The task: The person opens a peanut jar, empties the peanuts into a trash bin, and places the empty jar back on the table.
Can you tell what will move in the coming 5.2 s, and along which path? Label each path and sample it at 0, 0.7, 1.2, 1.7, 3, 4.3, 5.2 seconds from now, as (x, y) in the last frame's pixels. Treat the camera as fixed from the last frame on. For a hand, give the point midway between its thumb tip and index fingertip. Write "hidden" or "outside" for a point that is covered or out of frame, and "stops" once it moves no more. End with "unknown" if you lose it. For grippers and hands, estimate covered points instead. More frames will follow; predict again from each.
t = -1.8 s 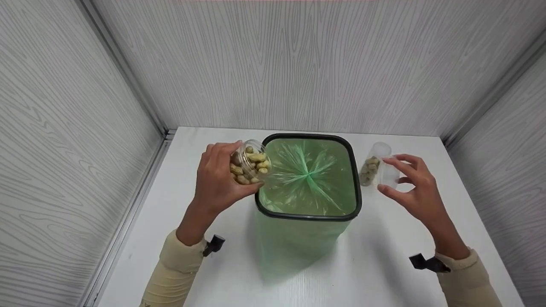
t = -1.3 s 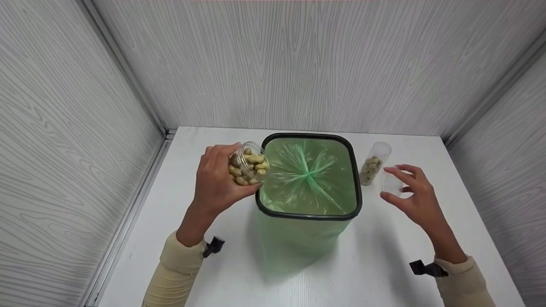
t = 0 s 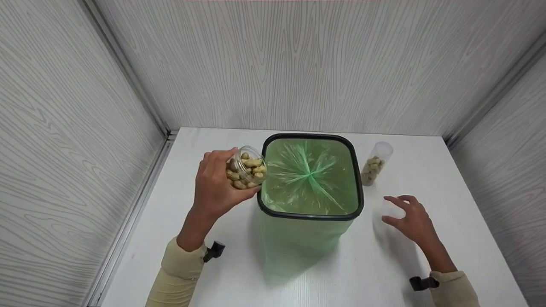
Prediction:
round clear plastic lid: (392, 211) (388, 221) (387, 224) (387, 225) (388, 221) (391, 226) (391, 226)
right hand: (381, 203) (378, 213) (376, 215) (374, 219) (377, 214) (380, 186) (377, 179)

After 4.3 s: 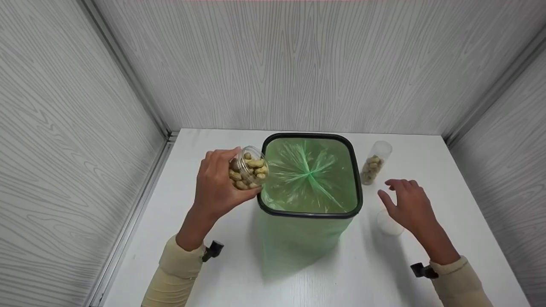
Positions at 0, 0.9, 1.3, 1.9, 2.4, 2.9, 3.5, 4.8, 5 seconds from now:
wide clear plastic jar: (247, 169) (249, 169) (247, 169) (246, 170) (246, 170) (250, 169) (254, 167) (259, 158) (260, 158)
left hand: (247, 164) (249, 164) (248, 165) (247, 166) (246, 166) (249, 166) (254, 162) (261, 152) (262, 152)
right hand: (379, 185) (376, 177) (372, 175) (363, 173) (356, 177) (360, 177) stops

